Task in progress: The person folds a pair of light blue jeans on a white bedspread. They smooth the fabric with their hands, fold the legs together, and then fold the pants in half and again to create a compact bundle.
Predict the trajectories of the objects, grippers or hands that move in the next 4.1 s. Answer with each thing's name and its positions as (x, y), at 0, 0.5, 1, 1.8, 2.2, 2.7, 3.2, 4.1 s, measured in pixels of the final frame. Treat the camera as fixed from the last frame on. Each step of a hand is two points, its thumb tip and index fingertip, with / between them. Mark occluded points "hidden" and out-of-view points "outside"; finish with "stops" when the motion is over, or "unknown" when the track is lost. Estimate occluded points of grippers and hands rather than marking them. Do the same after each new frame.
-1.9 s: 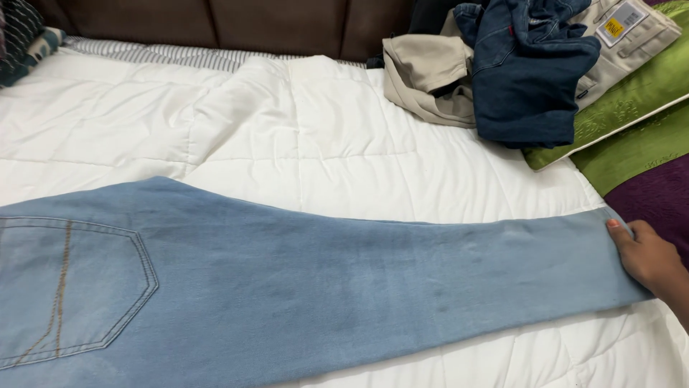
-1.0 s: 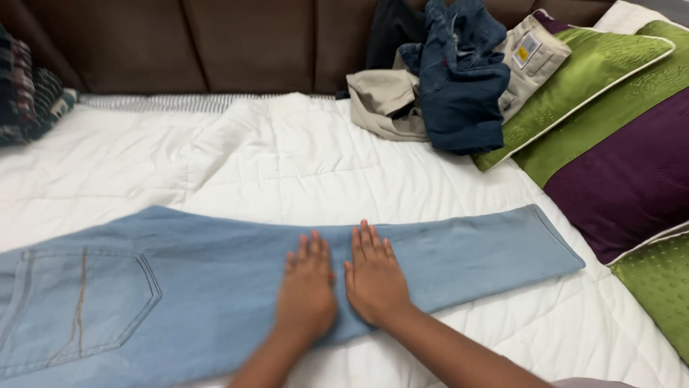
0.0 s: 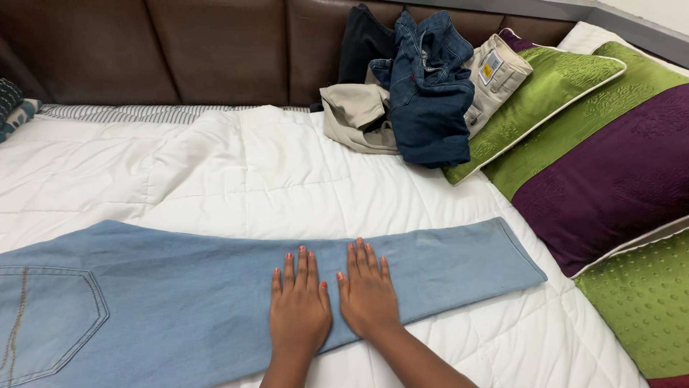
light blue jeans: (192, 314) (192, 314) (192, 314) (196, 303) (203, 304) (170, 317) (162, 319) (170, 311)
left hand: (322, 283)/(308, 255) (323, 280)/(306, 250) (343, 280)/(324, 251) (285, 268)/(270, 235) (252, 288)/(250, 279) (274, 271)/(287, 269) (247, 249)/(284, 251) (252, 256)/(232, 249)
right hand: (340, 273)/(354, 243) (341, 274)/(354, 245) (350, 276)/(359, 244) (500, 238)/(515, 218) (506, 232)/(514, 238) (448, 183)/(455, 177) (297, 244)/(316, 215) (355, 332)/(380, 265)

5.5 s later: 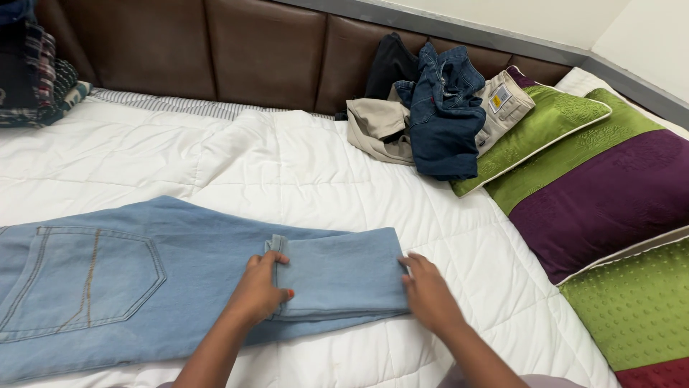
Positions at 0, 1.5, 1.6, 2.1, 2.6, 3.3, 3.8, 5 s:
light blue jeans: (229, 283) (210, 274) (210, 274) (207, 274) (250, 277) (277, 284) (283, 282) (279, 277)
left hand: (290, 297)/(286, 263) (293, 273)/(289, 243) (282, 266)/(273, 235) (308, 270)/(303, 241) (315, 281)/(315, 260) (337, 301)/(330, 275) (341, 306)/(338, 268) (345, 280)/(337, 256)
right hand: (406, 277)/(402, 263) (356, 263)/(368, 236) (364, 258)/(378, 232) (382, 249)/(400, 257) (422, 248)/(442, 251) (437, 276)/(449, 270) (404, 288)/(412, 278) (389, 269)/(398, 242)

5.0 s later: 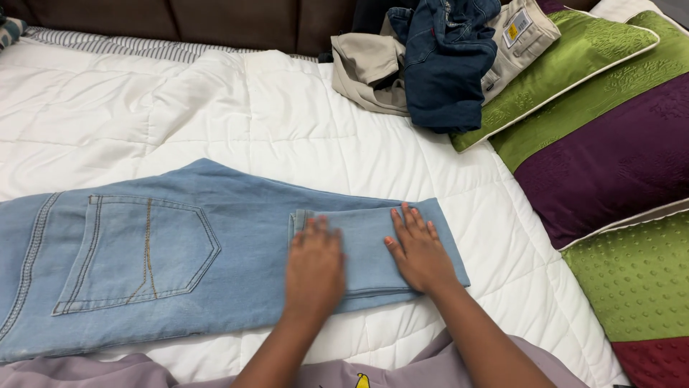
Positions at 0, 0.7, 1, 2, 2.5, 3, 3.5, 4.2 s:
left hand: (344, 252)/(334, 227) (303, 244)/(287, 223) (311, 246)/(296, 226) (311, 238)/(294, 218) (370, 245)/(360, 214) (344, 232)/(328, 201) (355, 242)/(347, 213) (374, 244)/(365, 215)
right hand: (389, 238)/(398, 209) (436, 231)/(446, 234) (444, 227)/(443, 237) (429, 216)/(443, 192) (393, 234)/(402, 207) (400, 228)/(416, 199) (402, 237)/(409, 211) (387, 238)/(393, 209)

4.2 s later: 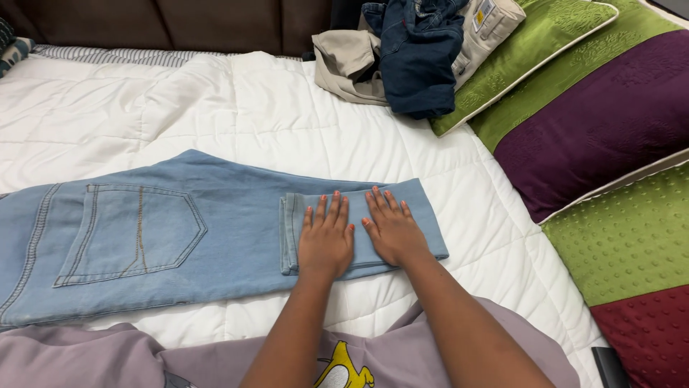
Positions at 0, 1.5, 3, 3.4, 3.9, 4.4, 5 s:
left hand: (352, 226)/(343, 199) (334, 215)/(316, 186) (330, 228)/(318, 200) (320, 212)/(304, 179) (340, 224)/(326, 196) (310, 224)/(297, 195) (340, 221)/(329, 194)
right hand: (365, 220)/(371, 192) (380, 202)/(395, 173) (379, 214)/(392, 190) (363, 201)/(380, 174) (363, 217)/(372, 192) (387, 213)/(404, 190) (363, 216)/(371, 190)

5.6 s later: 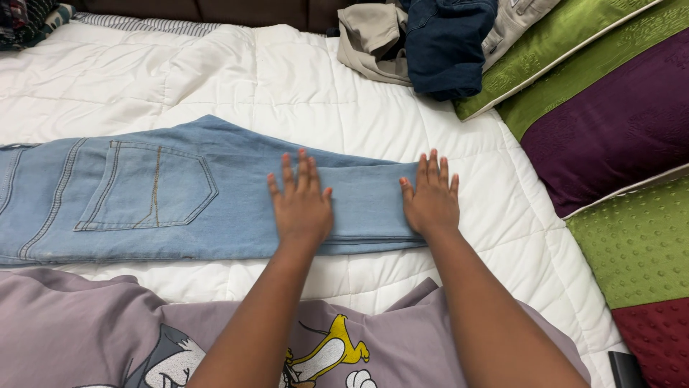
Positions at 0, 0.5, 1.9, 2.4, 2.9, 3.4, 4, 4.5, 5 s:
left hand: (328, 188)/(309, 158) (357, 199)/(346, 171) (323, 197)/(308, 166) (355, 206)/(351, 177) (330, 182)/(316, 150) (358, 206)/(350, 177) (351, 203)/(343, 169) (324, 202)/(313, 174) (287, 204)/(285, 195)
right hand: (402, 179)/(422, 155) (371, 196)/(383, 170) (382, 192)/(401, 170) (359, 199)/(371, 175) (381, 187)/(401, 161) (376, 200)/(388, 175) (373, 195)/(389, 165) (387, 200)/(405, 178) (394, 201)/(408, 177)

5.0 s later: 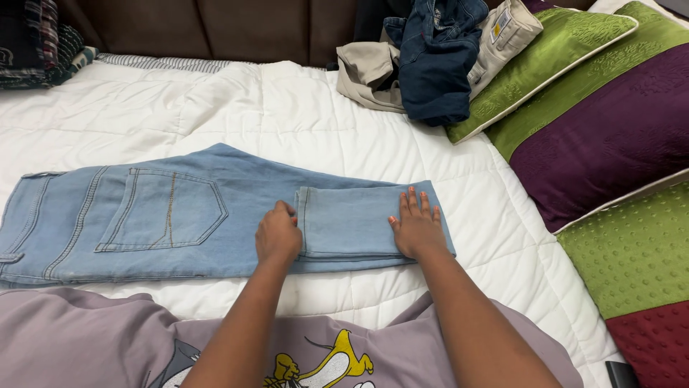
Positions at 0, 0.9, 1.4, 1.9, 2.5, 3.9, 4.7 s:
left hand: (292, 219)/(290, 211) (305, 218)/(291, 217) (359, 221)/(348, 194) (323, 208)/(311, 180) (348, 217)/(338, 190) (311, 211)/(298, 186) (339, 210)/(330, 187)
right hand: (392, 216)/(405, 193) (389, 216)/(401, 192) (379, 216)/(390, 193) (394, 208)/(412, 184) (381, 214)/(394, 190) (395, 207)/(414, 185) (378, 212)/(386, 189)

